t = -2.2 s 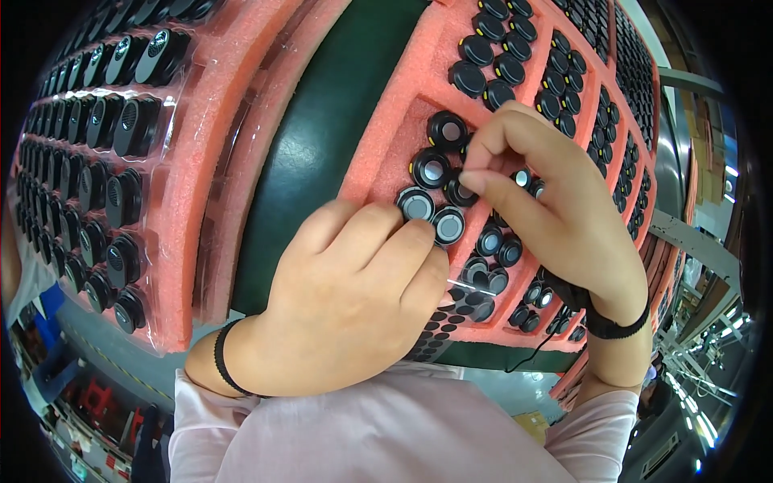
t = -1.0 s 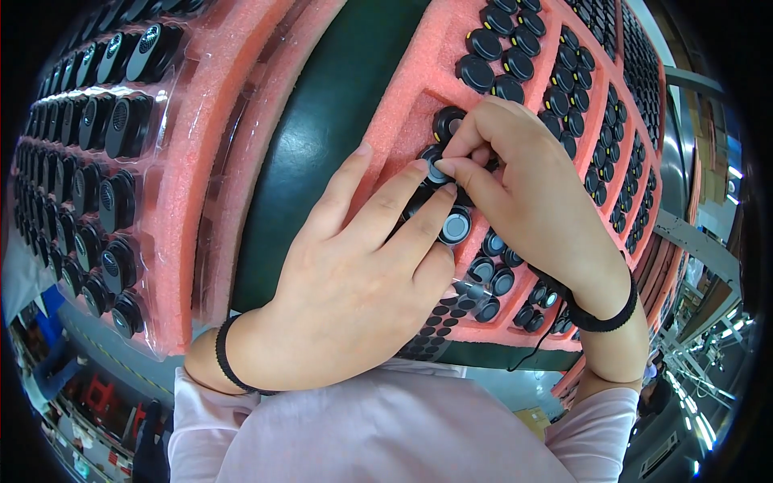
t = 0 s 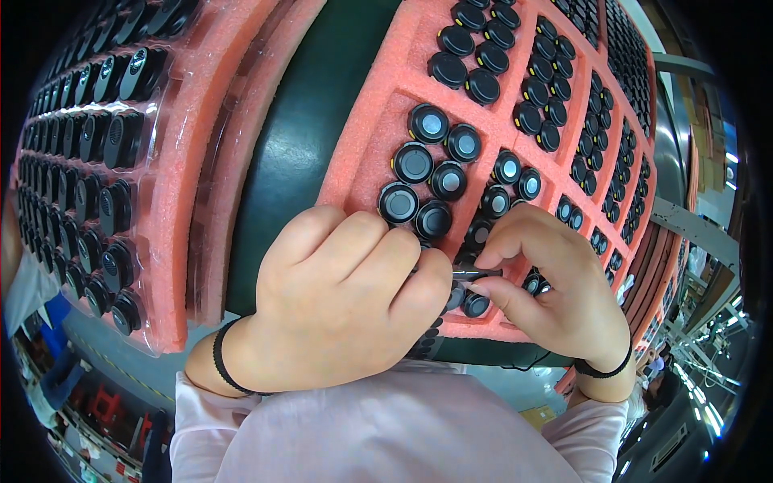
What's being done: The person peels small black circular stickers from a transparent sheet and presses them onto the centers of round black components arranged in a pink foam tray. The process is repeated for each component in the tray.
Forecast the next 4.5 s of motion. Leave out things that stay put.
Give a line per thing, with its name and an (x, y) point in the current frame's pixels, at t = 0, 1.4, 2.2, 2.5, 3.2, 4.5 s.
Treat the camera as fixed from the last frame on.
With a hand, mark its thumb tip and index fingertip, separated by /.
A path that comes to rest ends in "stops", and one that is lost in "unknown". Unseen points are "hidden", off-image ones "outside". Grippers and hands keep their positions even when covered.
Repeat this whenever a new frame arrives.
transparent sheet of black stickers: (435, 320) (445, 320) (446, 317) (446, 318) (446, 319) (470, 375)
small black round sticker: (470, 275) (461, 182) (448, 179) stops
left hand: (408, 284)/(420, 261) (430, 288)/(425, 265) (431, 286)/(419, 267) (429, 287)/(419, 268) (431, 286)/(422, 266) (452, 356)/(464, 334)
right hand: (478, 294)/(484, 263) (474, 190)/(479, 179) (466, 181)/(473, 172) (467, 180)/(473, 171) (472, 174)/(481, 170) (477, 360)/(501, 346)

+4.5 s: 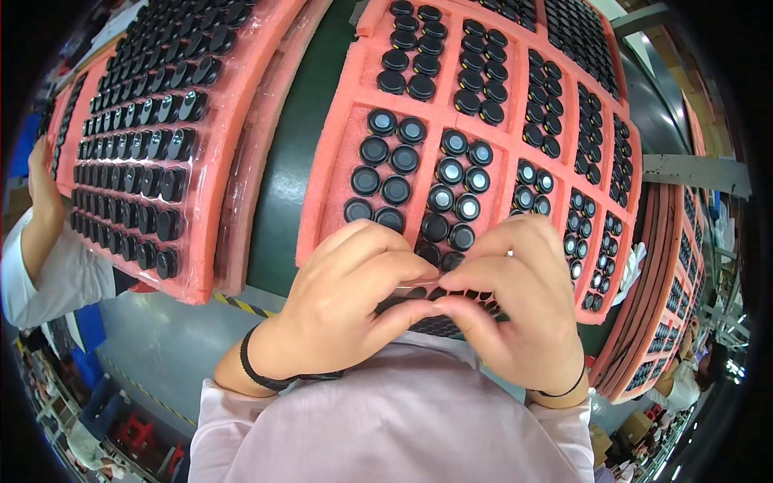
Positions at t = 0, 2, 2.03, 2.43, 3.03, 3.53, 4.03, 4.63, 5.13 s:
transparent sheet of black stickers: (441, 314) (395, 247) (394, 247) (405, 234) (412, 228) (415, 229) (413, 226) (427, 234) (418, 242)
small black round sticker: hidden (383, 173) (383, 173) (401, 118) (383, 122) stops
left hand: (428, 304)/(425, 270) (385, 166)/(371, 203) (385, 165)/(370, 201) (389, 179)/(371, 185) (385, 186)/(364, 199) (386, 188)/(366, 198) (384, 181)/(364, 194) (407, 194)/(404, 160) (409, 207)/(409, 175)
right hand: (446, 299)/(455, 271) (414, 189)/(414, 171) (414, 189)/(414, 172) (420, 129)/(425, 117) (402, 127)/(410, 120) (399, 128)/(407, 121) (400, 121)/(409, 112) (459, 231)/(458, 181) (441, 205)/(435, 173)

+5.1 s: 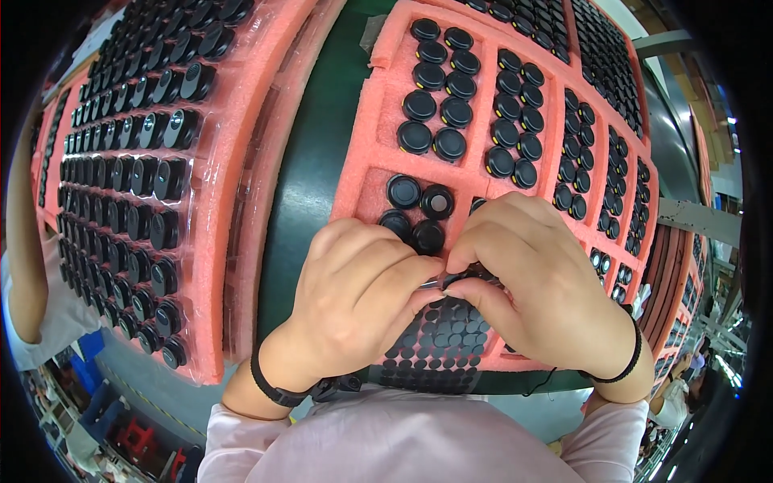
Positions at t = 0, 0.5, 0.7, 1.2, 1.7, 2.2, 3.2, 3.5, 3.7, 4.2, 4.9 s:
transparent sheet of black stickers: (440, 338) (434, 339) (435, 339) (431, 339) (432, 340) (457, 340) (451, 343) (451, 342) (451, 342) (465, 348) (485, 353)
small black round sticker: (448, 279) (445, 280) (445, 279) (442, 278) (446, 277) (460, 210) (432, 200) stops
left hand: (429, 291)/(433, 264) (428, 295)/(424, 268) (428, 294)/(424, 268) (428, 293)/(420, 271) (431, 290)/(418, 265) (434, 309)/(423, 279) (434, 298)/(410, 281) (434, 299)/(411, 283) (430, 300)/(412, 282) (441, 323)/(441, 294) (474, 313)/(485, 290)
right hand: (464, 292)/(463, 268) (463, 284)/(464, 267) (462, 285)/(464, 268) (459, 284)/(464, 266) (456, 284)/(470, 257) (470, 227)/(482, 208) (446, 199)/(451, 191) (445, 197)/(454, 191) (448, 191)/(461, 187) (499, 343)/(506, 304) (518, 315)/(537, 302)

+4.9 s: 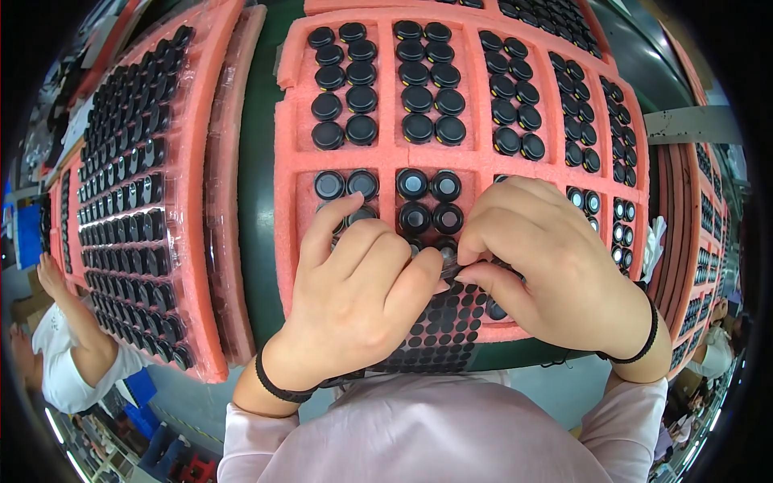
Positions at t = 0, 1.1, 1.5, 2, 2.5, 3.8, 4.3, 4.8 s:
transparent sheet of black stickers: (441, 324) (445, 324) (438, 321) (441, 321) (440, 322) (440, 310) (442, 305) (451, 317)
small black round sticker: (457, 270) (432, 196) (416, 183) stops
left hand: (430, 284)/(427, 258) (423, 291)/(412, 267) (429, 287)/(408, 271) (428, 286)/(408, 268) (428, 285)/(408, 267) (410, 265)/(395, 253) (409, 264)/(396, 232) (437, 286)/(432, 252)
right hand: (475, 278)/(480, 258) (448, 215)/(448, 189) (428, 178)/(436, 169) (426, 179)/(436, 170) (427, 174)/(435, 167) (463, 217)/(424, 192) (481, 265)/(466, 220) (483, 270)/(486, 236)

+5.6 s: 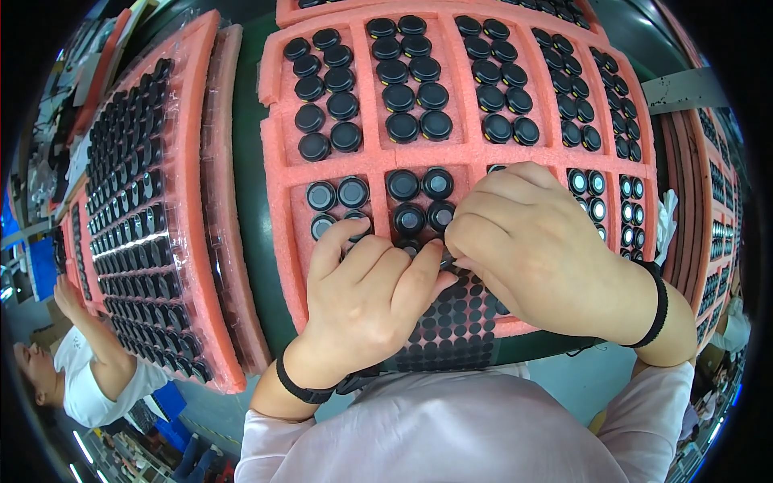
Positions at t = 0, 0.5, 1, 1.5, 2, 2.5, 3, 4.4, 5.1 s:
transparent sheet of black stickers: (449, 318) (450, 318) (476, 324) (466, 317) (463, 318) (462, 320) (456, 306) (446, 333) (441, 334)
small black round sticker: (449, 262) (449, 260) (445, 179) (433, 183) stops
small black round sticker: hidden hidden hidden hidden hidden hidden (480, 245) (414, 216) (407, 218)
left hand: (439, 272)/(429, 247) (435, 273)/(426, 247) (455, 290)/(445, 271) (445, 277)/(432, 262) (445, 276)/(433, 263) (446, 277)/(435, 263) (438, 271)/(427, 243) (421, 307)/(405, 295) (422, 308)/(405, 294)
right hand: (470, 257)/(468, 248) (471, 256)/(469, 247) (462, 180)/(462, 169) (446, 178)/(452, 170) (445, 178)/(451, 170) (448, 167)/(458, 159) (489, 261)/(494, 239) (436, 217)/(437, 203) (425, 213)/(430, 202)

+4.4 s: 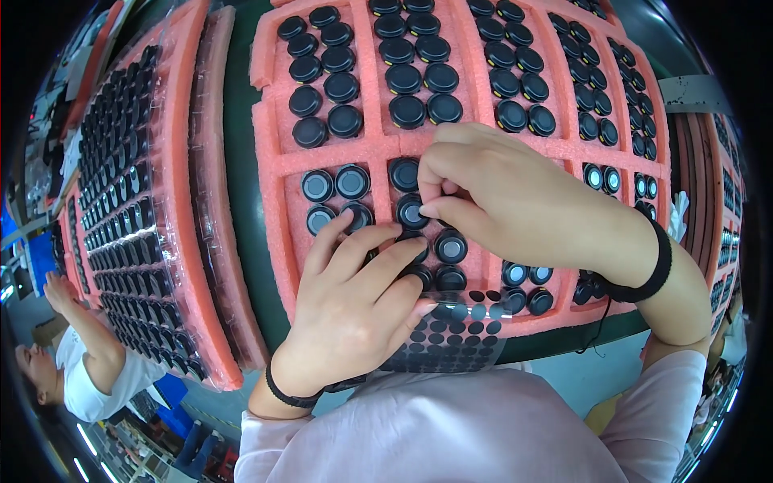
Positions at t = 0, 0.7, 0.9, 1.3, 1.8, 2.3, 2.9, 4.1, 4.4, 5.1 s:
transparent sheet of black stickers: (449, 333) (444, 334) (444, 333) (445, 329) (447, 325) (471, 330) (478, 329) (472, 331) stops
small black round sticker: hidden hidden hidden hidden hidden (491, 287) (490, 284) (468, 220) (453, 209) hidden
right hand: (441, 210)/(444, 195) (430, 204)/(436, 193) (430, 204)/(437, 194) (429, 202)/(434, 191) (466, 242)/(471, 224) (497, 305)/(498, 277) (505, 290)/(511, 276) (485, 231)/(495, 210) (473, 206)/(477, 193) unknown

